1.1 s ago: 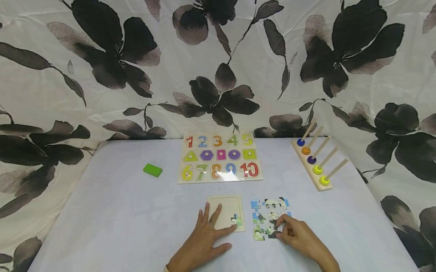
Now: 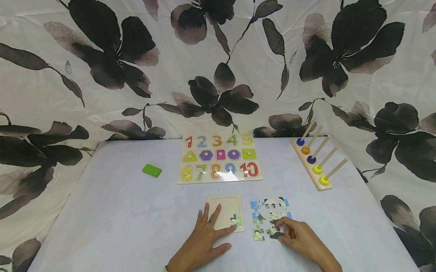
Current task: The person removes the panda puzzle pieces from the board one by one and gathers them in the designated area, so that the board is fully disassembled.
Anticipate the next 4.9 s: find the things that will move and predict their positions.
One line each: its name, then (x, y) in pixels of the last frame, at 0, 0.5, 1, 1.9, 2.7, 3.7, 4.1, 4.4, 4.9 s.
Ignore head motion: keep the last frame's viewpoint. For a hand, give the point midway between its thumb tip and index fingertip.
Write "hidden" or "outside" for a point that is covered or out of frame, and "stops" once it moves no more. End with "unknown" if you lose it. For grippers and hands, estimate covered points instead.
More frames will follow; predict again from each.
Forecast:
green and black panda corner puzzle piece: (236, 221) (236, 221) (236, 221) (237, 222) (236, 222) (234, 221) (236, 219) (242, 217) (259, 216)
right hand: (268, 231) (261, 214) (232, 211) (229, 217) (230, 216) (227, 220) (229, 218) (235, 216) (252, 213)

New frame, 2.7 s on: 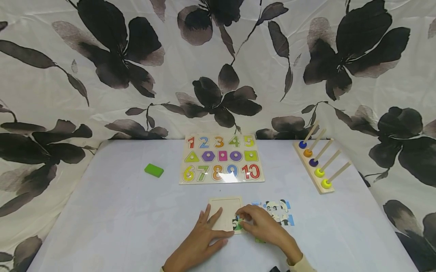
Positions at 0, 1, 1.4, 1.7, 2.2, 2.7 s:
green and black panda corner puzzle piece: (238, 224) (236, 222) (238, 220) (244, 219) (261, 217) (279, 222)
right hand: (231, 217) (228, 221) (231, 219) (237, 217) (254, 215) (272, 219)

